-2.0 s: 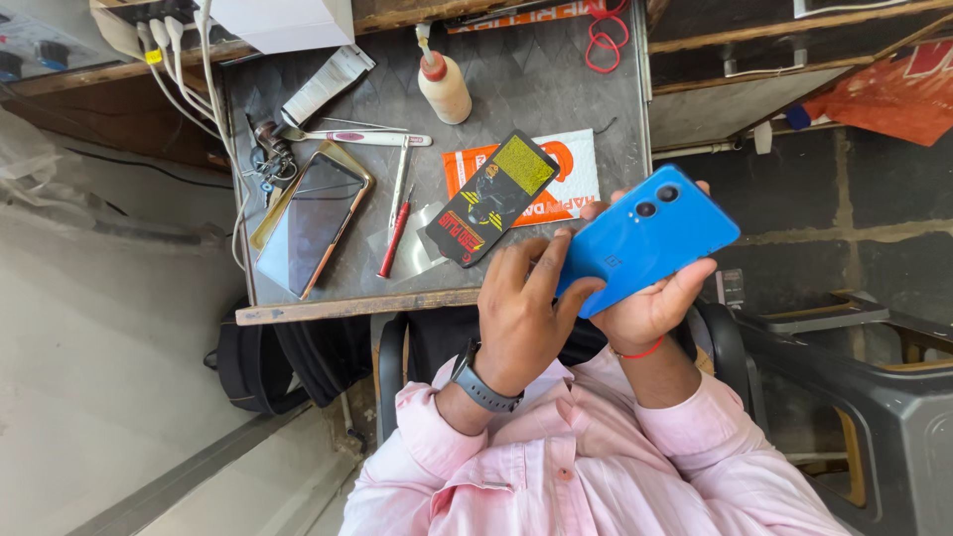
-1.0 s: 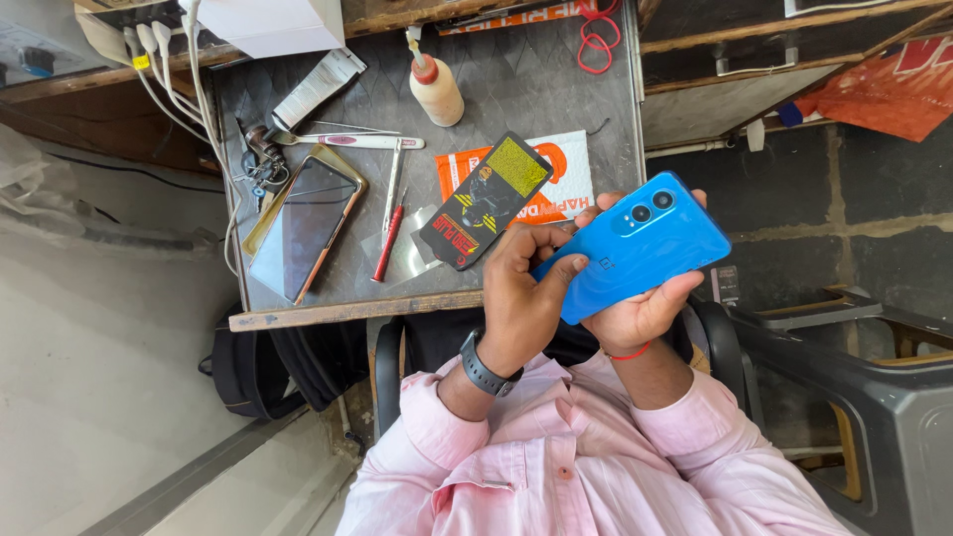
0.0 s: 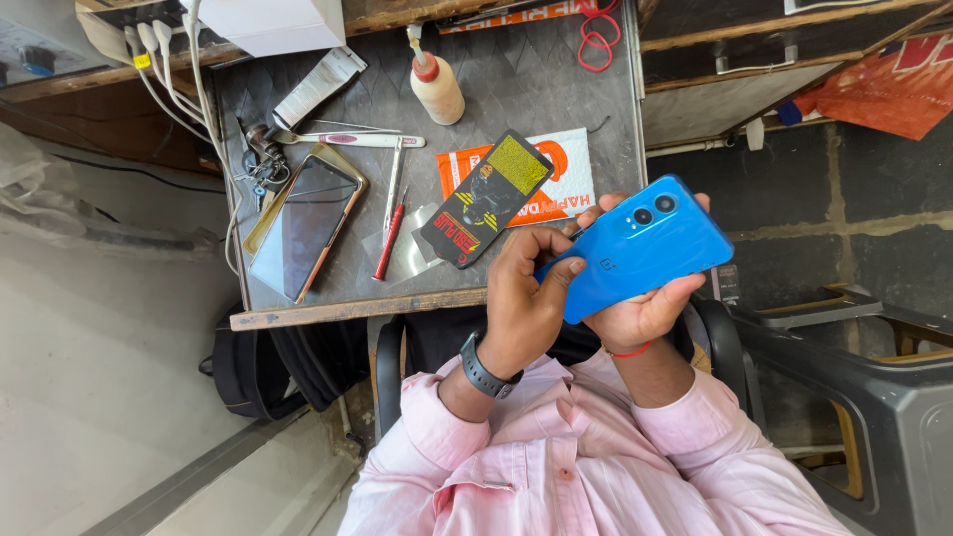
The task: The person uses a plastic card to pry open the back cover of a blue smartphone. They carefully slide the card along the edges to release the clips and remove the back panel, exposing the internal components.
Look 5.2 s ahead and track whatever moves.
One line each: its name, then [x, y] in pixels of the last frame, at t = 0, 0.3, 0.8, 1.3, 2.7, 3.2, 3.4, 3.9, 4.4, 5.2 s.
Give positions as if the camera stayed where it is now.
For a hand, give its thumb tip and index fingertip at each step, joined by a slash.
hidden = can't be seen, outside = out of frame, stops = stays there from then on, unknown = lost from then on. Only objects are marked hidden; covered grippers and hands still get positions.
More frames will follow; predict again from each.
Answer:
left hand: [581, 260]/[564, 250] [588, 273]/[576, 223] [586, 268]/[575, 247] [584, 269]/[576, 250] [601, 263]/[585, 218] [603, 257]/[583, 240] [599, 258]/[585, 239] [596, 262]/[585, 244] [595, 262]/[587, 245] [474, 220]/[442, 202]
right hand: [707, 282]/[691, 201] [700, 288]/[689, 205] [704, 286]/[634, 204] [704, 283]/[643, 195] [681, 292]/[621, 199] [691, 287]/[620, 206] [689, 285]/[615, 204] [689, 283]/[615, 204] [693, 285]/[621, 202] [711, 240]/[620, 192]

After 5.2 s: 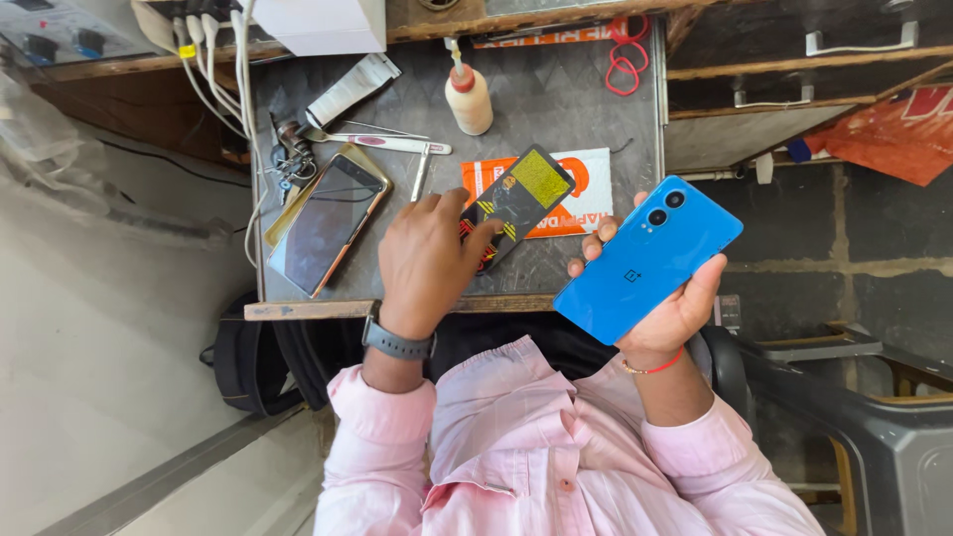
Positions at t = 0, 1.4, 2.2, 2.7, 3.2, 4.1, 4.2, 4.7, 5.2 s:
blue smartphone: [648, 261] [630, 266] [602, 282] [613, 276] [616, 277] [606, 290] stops
printed black plastic card: [517, 204] [513, 152] [496, 193] [472, 192] [491, 198] [489, 178] [485, 180] [476, 185] [476, 188]
left hand: [496, 223]/[466, 203] [538, 224]/[544, 202] [457, 215]/[421, 169] [531, 247]/[536, 241] [549, 257]/[552, 251] [562, 241]/[559, 247] [564, 240]/[558, 246] [560, 236]/[555, 238] [562, 236]/[555, 235]
right hand: [729, 256]/[641, 204] [708, 241]/[605, 210] [664, 242]/[570, 232] [684, 248]/[578, 224] [691, 244]/[572, 222] [685, 264]/[573, 234] [682, 266]/[571, 237] [676, 273]/[581, 240] [676, 280]/[585, 244]

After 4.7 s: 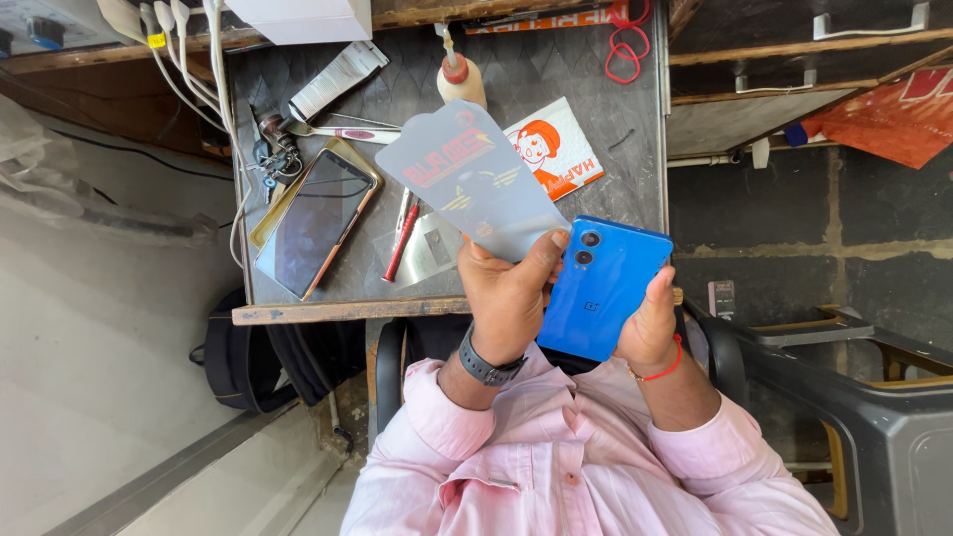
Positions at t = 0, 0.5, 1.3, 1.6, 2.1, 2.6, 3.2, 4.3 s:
blue smartphone: [603, 289] [602, 290] [602, 291] [602, 293] [597, 304] [593, 308] [586, 305] [559, 361]
printed black plastic card: [474, 182] [473, 185] [480, 187] [502, 170] [570, 264] [580, 266] [615, 260] [609, 309]
left hand: [560, 234]/[555, 236] [562, 233]/[555, 233] [562, 232]/[558, 229] [563, 231]/[563, 231] [560, 252]/[560, 235] [578, 254]/[574, 232] [598, 250]/[600, 228] [612, 265]/[612, 236]
right hand: [677, 271]/[579, 236] [676, 278]/[583, 240] [674, 277]/[583, 239] [673, 277]/[582, 239] [668, 282]/[561, 262] [662, 274]/[549, 267] [643, 271]/[555, 266] [614, 291]/[547, 284]

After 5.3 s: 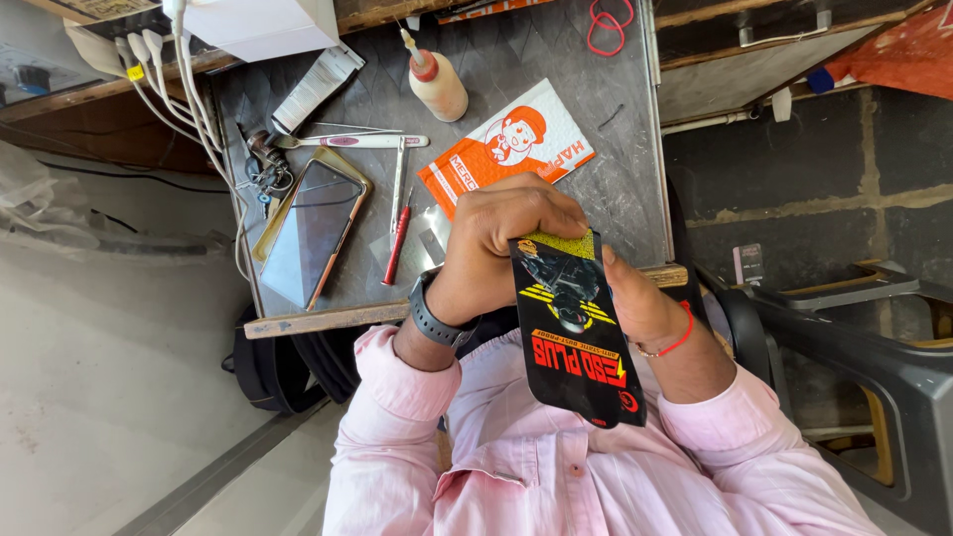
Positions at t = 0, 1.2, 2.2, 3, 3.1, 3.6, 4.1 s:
blue smartphone: hidden [604, 313] [573, 250] [649, 211] [646, 212] [645, 220] [648, 224]
printed black plastic card: [575, 326] [564, 325] [363, 172] [440, 209] [440, 196] [465, 202] [485, 248]
left hand: [584, 260]/[572, 232] [587, 258]/[572, 241] [467, 203]/[459, 197] [520, 249]/[518, 243] stops
right hand: [603, 246]/[544, 253] [594, 255]/[549, 240] [730, 239]/[582, 191] [775, 210]/[691, 142] [776, 219]/[689, 145] [769, 231]/[688, 158] [775, 244]/[700, 162]

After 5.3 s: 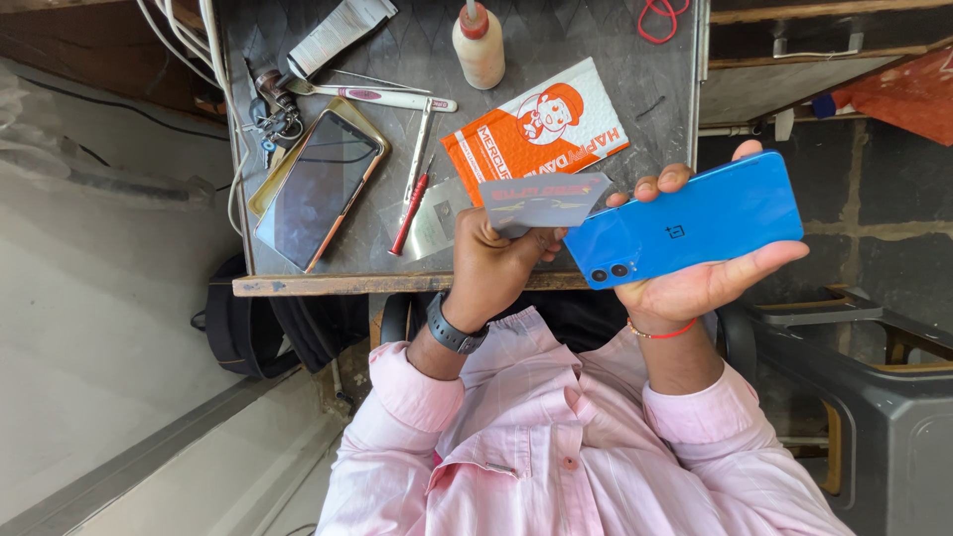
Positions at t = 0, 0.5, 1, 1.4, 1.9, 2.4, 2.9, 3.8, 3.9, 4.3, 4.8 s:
blue smartphone: [682, 220] [671, 216] [667, 218] [660, 220] [674, 227] [687, 239] [691, 245] [693, 245] [693, 243] [684, 227] [680, 229]
printed black plastic card: [542, 201] [537, 142] [536, 155] [521, 161] [513, 192] [515, 274] [527, 290] [546, 296] [545, 294] [565, 166] [558, 157]
squeeze bottle with red cap: [478, 49] [478, 49] [478, 49] [478, 49] [478, 49] [478, 49] [478, 49] [478, 49] [478, 49] [478, 49] [451, 84]
left hand: [549, 224]/[562, 225] [407, 208]/[342, 149] [347, 207]/[280, 134] [523, 240]/[523, 208] [550, 240]/[553, 238] [571, 264]/[553, 242] [570, 273]/[556, 240] [577, 266]/[562, 240] [574, 262]/[568, 234] [491, 179]/[458, 123] [480, 110]/[457, 42]
right hand: [813, 249]/[739, 164] [789, 228]/[720, 158] [784, 227]/[712, 162] [774, 220]/[701, 162] [798, 254]/[725, 172] [803, 276]/[747, 185] [802, 289]/[753, 194] [803, 289]/[750, 194] [805, 286]/[750, 189] [794, 235]/[742, 159] [793, 231]/[728, 156]

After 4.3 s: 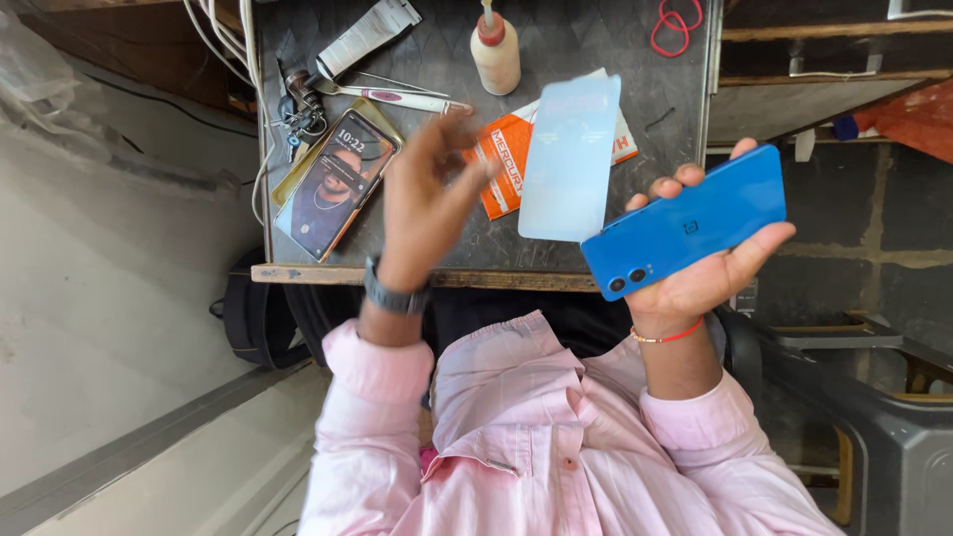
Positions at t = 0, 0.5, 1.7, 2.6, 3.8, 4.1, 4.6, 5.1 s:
blue smartphone: [685, 222] [681, 223] [677, 224] [676, 223] [666, 227] stops
printed black plastic card: [570, 159] [563, 149] [556, 156] [553, 154] [540, 171] [543, 173] [525, 157] [486, 204]
squeeze bottle with red cap: [496, 57] [462, 74] [476, 207] [513, 182] [480, 55] [488, 43] stops
left hand: [496, 166]/[469, 114] [488, 98]/[466, 32] [458, 220]/[498, 181] [498, 198]/[536, 156] [489, 72]/[465, 23] [499, 97]/[442, 6] [544, 237]/[537, 184] [550, 243]/[538, 230]
right hand: [793, 231]/[743, 155] [793, 226]/[729, 152] [791, 227]/[725, 152] [793, 224]/[722, 149] [784, 224]/[709, 153] [784, 232]/[713, 161] [784, 233]/[710, 163] [788, 254]/[718, 178]

